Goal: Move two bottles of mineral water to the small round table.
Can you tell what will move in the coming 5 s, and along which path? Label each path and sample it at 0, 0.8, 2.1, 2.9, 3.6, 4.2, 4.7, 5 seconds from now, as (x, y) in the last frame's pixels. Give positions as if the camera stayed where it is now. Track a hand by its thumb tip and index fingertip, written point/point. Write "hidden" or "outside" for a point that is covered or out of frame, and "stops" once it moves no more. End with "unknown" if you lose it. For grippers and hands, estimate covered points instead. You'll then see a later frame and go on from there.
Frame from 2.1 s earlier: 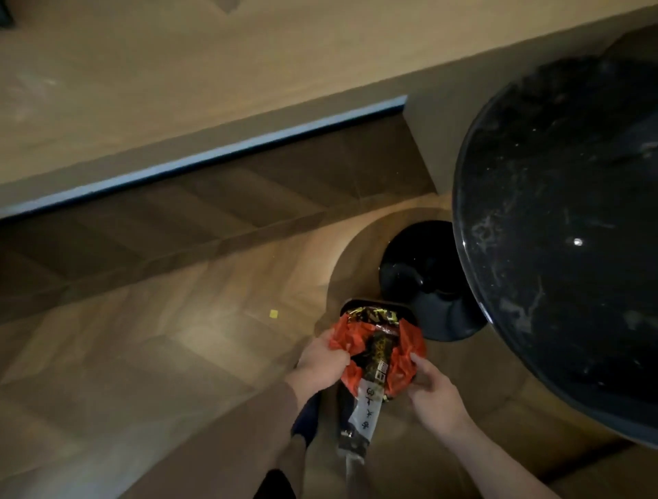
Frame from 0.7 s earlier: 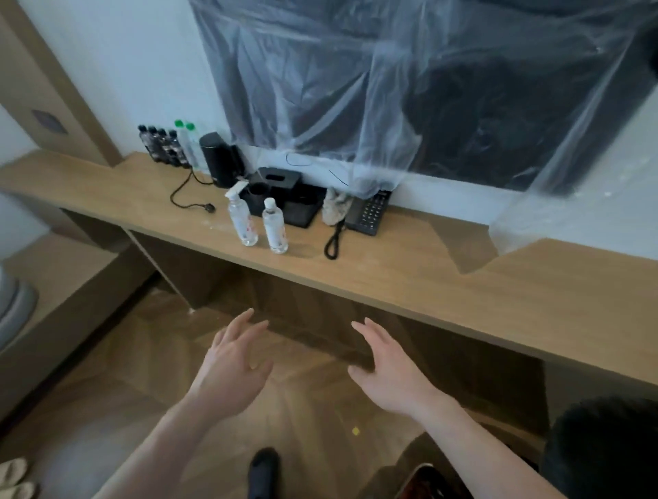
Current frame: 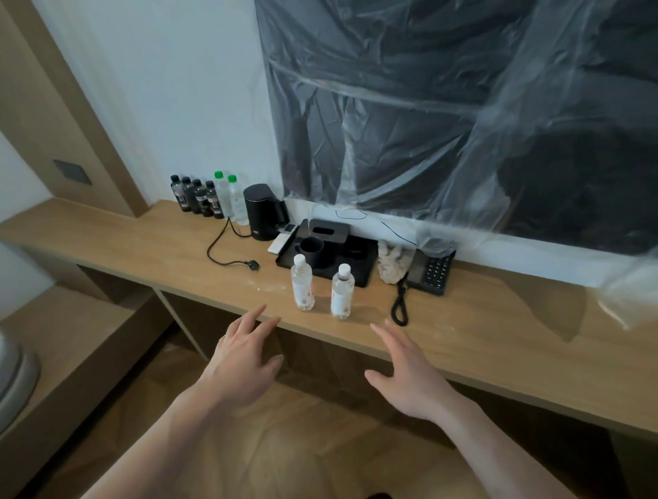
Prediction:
white-capped clear water bottle: (302, 285) (302, 285) (299, 347) outside outside outside outside outside
white-capped clear water bottle: (342, 292) (342, 292) (348, 352) outside outside outside outside outside
left hand: (285, 353)/(281, 311) (310, 269)/(307, 246) (300, 328)/(301, 312) outside outside outside outside outside
right hand: (364, 369)/(371, 319) (339, 275)/(337, 253) (355, 339)/(354, 330) outside outside outside outside outside

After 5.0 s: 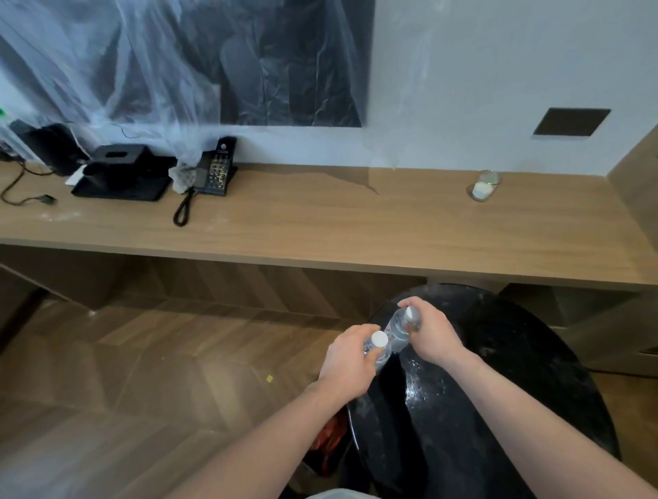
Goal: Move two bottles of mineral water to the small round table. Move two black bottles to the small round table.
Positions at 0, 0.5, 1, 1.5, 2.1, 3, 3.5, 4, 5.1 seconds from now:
left hand: (377, 347)/(378, 324) (310, 341)/(315, 315) (67, 374)/(68, 327) outside outside outside outside outside outside
right hand: (409, 331)/(398, 307) (381, 312)/(373, 286) (153, 358)/(170, 305) outside outside outside outside outside outside

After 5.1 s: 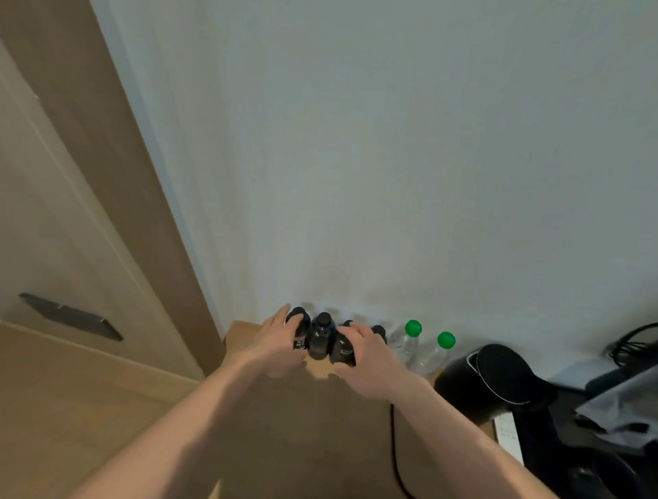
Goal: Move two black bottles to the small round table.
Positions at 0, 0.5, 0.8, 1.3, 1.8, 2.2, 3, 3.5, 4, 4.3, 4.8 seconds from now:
black bottle: (299, 327) (302, 331) (290, 346) (296, 431) outside outside outside hidden hidden hidden hidden
black bottle: (321, 336) (318, 337) (315, 354) (342, 445) outside outside hidden hidden hidden hidden hidden
left hand: (303, 351)/(300, 311) (296, 328)/(302, 309) (288, 346)/(289, 333) (301, 428)/(301, 408) outside outside outside unknown
right hand: (338, 363)/(340, 325) (325, 339)/(317, 324) (317, 356)/(311, 343) (347, 440)/(340, 420) outside outside unknown

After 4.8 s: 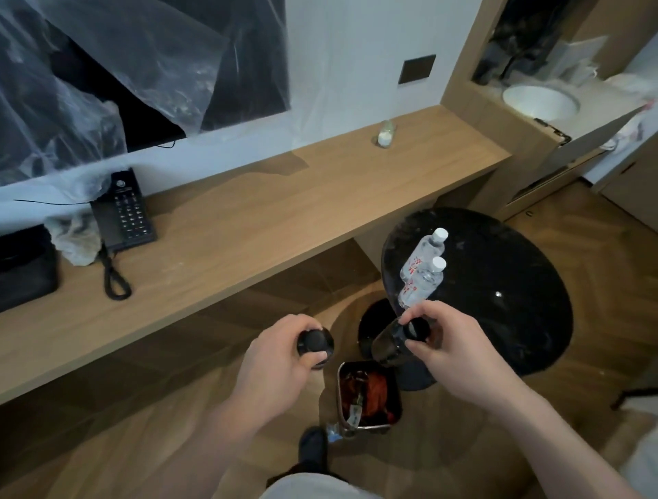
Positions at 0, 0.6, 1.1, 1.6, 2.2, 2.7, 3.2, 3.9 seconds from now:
black bottle: (316, 347) (434, 314) (485, 296) (487, 288) (491, 281) (487, 288) (520, 301) hidden
black bottle: (397, 342) (465, 316) (505, 279) (461, 230) (440, 227) (445, 227) hidden hidden
left hand: (325, 353)/(324, 334) (430, 326)/(424, 308) (464, 308)/(462, 293) (459, 303)/(461, 288) (465, 289)/(458, 279) (462, 299)/(461, 286) (429, 326)/(420, 311) outside
right hand: (407, 343)/(403, 326) (469, 320)/(469, 307) (502, 280)/(501, 267) (458, 229)/(454, 221) (439, 230)/(431, 224) (464, 230)/(443, 210) (463, 259)/(450, 240) outside

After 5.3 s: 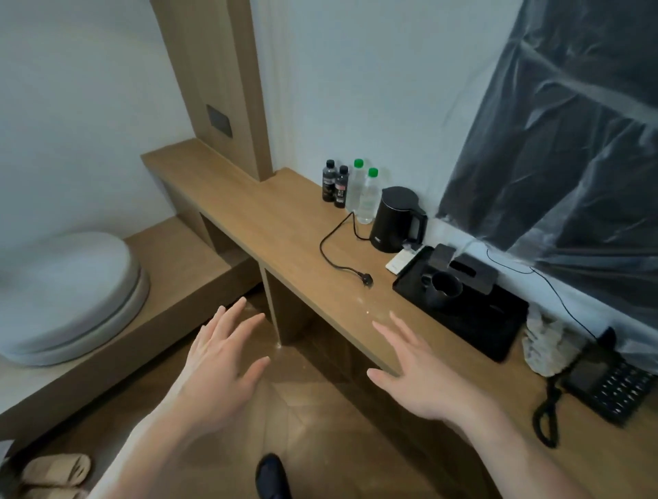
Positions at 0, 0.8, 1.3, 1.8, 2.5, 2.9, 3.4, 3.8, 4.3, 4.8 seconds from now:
black bottle: (330, 181) (330, 181) (330, 181) (330, 181) (330, 181) (330, 179) (304, 178) (262, 182) (265, 188) (283, 253)
black bottle: (341, 187) (341, 187) (341, 187) (341, 187) (341, 187) (340, 185) (321, 193) (299, 199) (284, 206) (302, 298)
left hand: (268, 355)/(263, 310) (271, 207)/(273, 183) (280, 191)/(283, 176) (277, 171)/(287, 158) (317, 168)/(329, 156) (318, 167)/(333, 159) (299, 163)/(304, 157) (260, 165)/(264, 157) (256, 171)/(261, 162) (271, 236)/(280, 227)
right hand: (366, 369)/(372, 315) (326, 235)/(339, 210) (326, 204)/(338, 185) (306, 189)/(327, 176) (321, 168)/(337, 159) (330, 176)/(341, 167) (318, 176)/(316, 171) (292, 183)/(291, 171) (277, 187)/(279, 176) (290, 280)/(296, 260)

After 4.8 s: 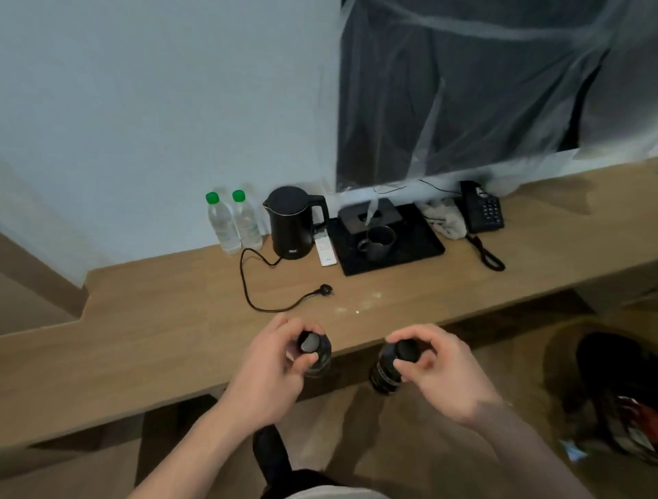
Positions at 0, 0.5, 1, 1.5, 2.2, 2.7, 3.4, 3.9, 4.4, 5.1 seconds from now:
black bottle: (315, 353) (520, 395) (642, 350) outside outside outside outside outside outside outside
black bottle: (393, 366) (609, 429) outside outside outside outside outside outside outside outside
left hand: (314, 353)/(325, 333) (543, 384)/(568, 371) outside outside outside outside outside outside outside outside
right hand: (397, 365)/(388, 343) (643, 427)/(648, 397) outside outside outside outside outside outside outside outside

